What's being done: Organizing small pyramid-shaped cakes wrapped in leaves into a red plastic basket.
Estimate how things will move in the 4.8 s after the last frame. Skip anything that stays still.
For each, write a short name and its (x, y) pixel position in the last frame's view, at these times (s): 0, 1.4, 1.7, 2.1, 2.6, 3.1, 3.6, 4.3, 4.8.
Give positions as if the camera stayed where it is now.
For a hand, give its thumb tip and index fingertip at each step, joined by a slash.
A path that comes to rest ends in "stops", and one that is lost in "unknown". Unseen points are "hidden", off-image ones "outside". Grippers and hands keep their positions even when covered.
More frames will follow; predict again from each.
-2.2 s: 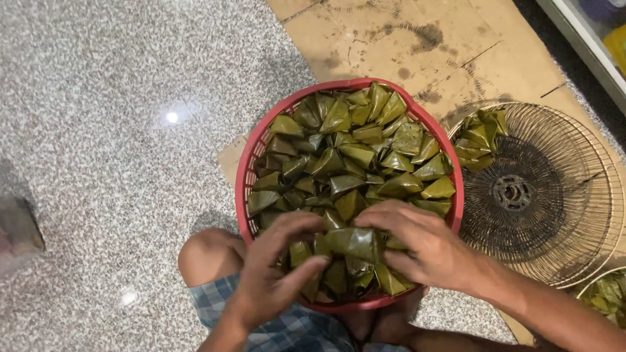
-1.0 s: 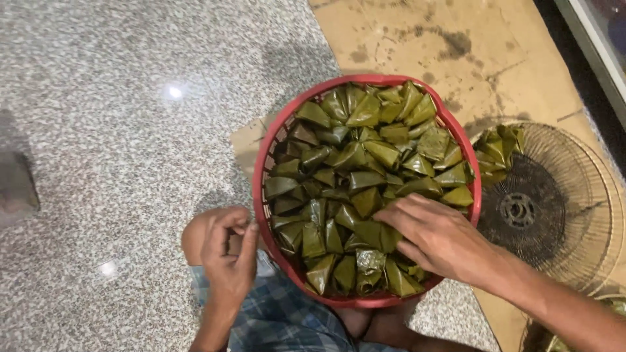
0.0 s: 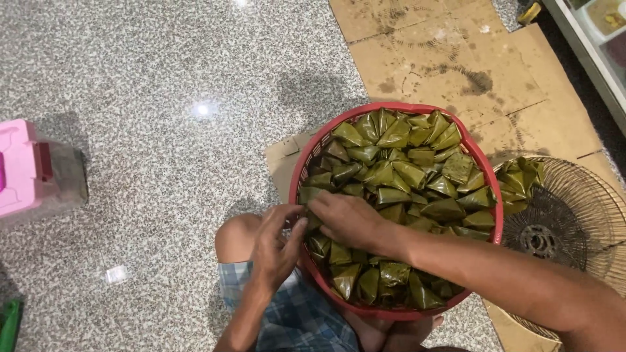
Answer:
leaf-wrapped pyramid cake: hidden (519, 204) (520, 209) (561, 224) (456, 232) (394, 244) (320, 178) (303, 180) (319, 179)
left hand: (305, 220)/(306, 209) (284, 224)/(276, 210) (296, 219)/(288, 207) (291, 219)/(283, 213) (344, 257)/(345, 232) (392, 278)/(394, 251) (314, 192)/(319, 173) (296, 197)/(302, 168) (314, 217)/(309, 194)
right hand: (323, 223)/(314, 207) (529, 205)/(541, 206) (523, 211)/(532, 212) (574, 230)/(569, 225) (476, 212)/(456, 202) (411, 242)/(405, 248) (439, 232)/(421, 232) (577, 202)/(578, 203) (497, 214)/(503, 200)

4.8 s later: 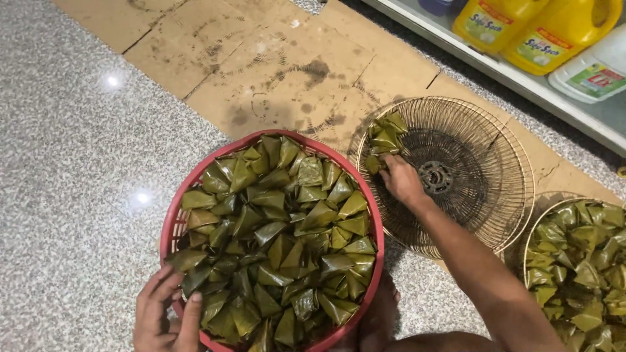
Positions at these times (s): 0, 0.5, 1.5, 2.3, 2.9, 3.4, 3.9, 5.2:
leaf-wrapped pyramid cake: (375, 164) (376, 166) (281, 266) (255, 301) (225, 287) (205, 293) (207, 283) (212, 287)
left hand: (197, 300)/(179, 284) (212, 309)/(199, 285) (274, 295)/(279, 270) (272, 320)/(253, 314) (214, 317)/(196, 304) (208, 321)/(199, 306) (209, 323)/(200, 305) (203, 314)/(193, 305)
right hand: (386, 172)/(384, 159) (384, 174)/(385, 157) (312, 241)/(294, 238) (284, 313)/(260, 292) (247, 272)/(236, 273) (223, 278)/(214, 275) (218, 274)/(214, 259) (391, 169)/(394, 157)

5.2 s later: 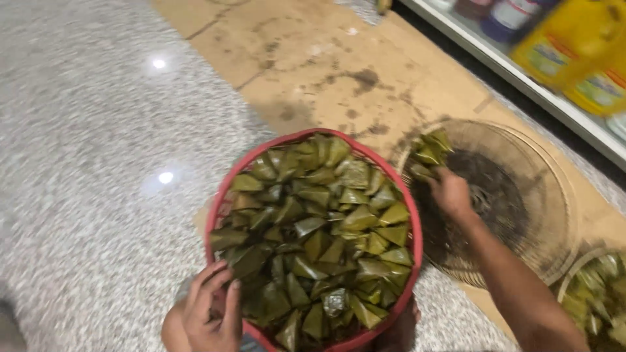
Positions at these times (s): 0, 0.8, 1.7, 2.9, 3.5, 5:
leaf-wrapped pyramid cake: (424, 172) (344, 257) (335, 285) (326, 304) (231, 216) (226, 206)
left hand: (238, 287)/(231, 277) (329, 287)/(302, 247) (327, 304)/(329, 284) (323, 326)/(329, 313) (229, 226)/(237, 209) (233, 220)/(225, 203)
right hand: (430, 182)/(435, 171) (363, 257)/(349, 249) (348, 299)/(336, 270) (335, 303)/(322, 297) (375, 245)/(360, 227) (385, 223)/(371, 210)

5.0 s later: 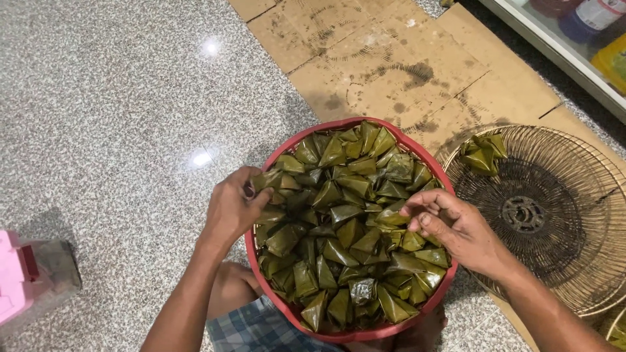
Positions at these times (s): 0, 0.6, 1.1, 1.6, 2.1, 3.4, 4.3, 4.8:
leaf-wrapped pyramid cake: (265, 182) (269, 199) (269, 200) (270, 200) (276, 202) (269, 198) stops
leaf-wrapped pyramid cake: (479, 160) (479, 160) (477, 157) (476, 156) (476, 156) (383, 227) (380, 240) (378, 237)
left hand: (268, 197)/(263, 180) (260, 209)/(267, 195) (261, 207)/(268, 197) (259, 210)/(267, 193) (263, 213)/(274, 189) (386, 256)/(375, 203) (382, 267)/(374, 221) (372, 257)/(371, 223)
right hand: (422, 216)/(408, 203) (422, 216)/(407, 202) (467, 165)/(465, 157) (486, 176)/(499, 162) (475, 173)/(480, 151) (401, 245)/(397, 224) (390, 257)/(381, 243) (391, 250)/(375, 245)

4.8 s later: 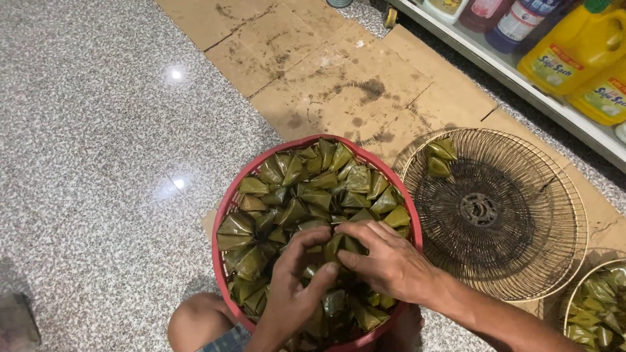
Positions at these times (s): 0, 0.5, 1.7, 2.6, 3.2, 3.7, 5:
leaf-wrapped pyramid cake: (339, 248) (337, 252) (329, 294) (279, 247) (288, 255) (284, 258) (281, 264)
left hand: (333, 269)/(331, 236) (327, 258)/(328, 247) (321, 303)/(314, 297) (188, 292)/(168, 291) (190, 290)/(175, 289) (190, 289)/(179, 289) (193, 288)/(184, 290)
right hand: (355, 259)/(339, 256) (350, 268)/(344, 262) (356, 313)/(330, 302) (294, 251)/(280, 252) (318, 227)/(298, 238) (312, 230)/(292, 233) (310, 259)/(292, 264)

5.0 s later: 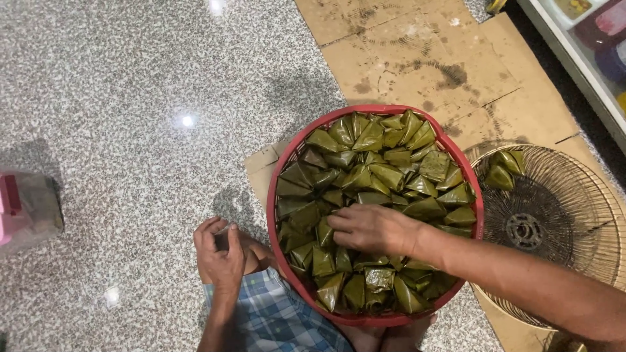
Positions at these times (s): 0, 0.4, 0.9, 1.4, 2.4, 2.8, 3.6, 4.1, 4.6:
leaf-wrapped pyramid cake: (328, 230) (326, 231) (340, 232) stops
leaf-wrapped pyramid cake: (511, 162) (511, 162) (511, 162) (511, 162) (493, 227) (427, 261) (413, 293) (405, 301) (401, 280)
left hand: (235, 226)/(225, 225) (237, 225)/(227, 222) (232, 230)/(225, 225) (236, 223)/(227, 216) (303, 254)/(305, 238) (409, 288)/(408, 257) (404, 301)/(394, 290) (388, 309)/(391, 292) (388, 309)/(390, 295)
right hand: (359, 234)/(340, 234) (341, 222)/(331, 227) (355, 205)/(363, 210) (517, 200)/(528, 185) (511, 226)/(510, 217) (426, 282)/(432, 249) (426, 314)/(409, 302) (404, 323)/(397, 307) (403, 307)/(400, 283)

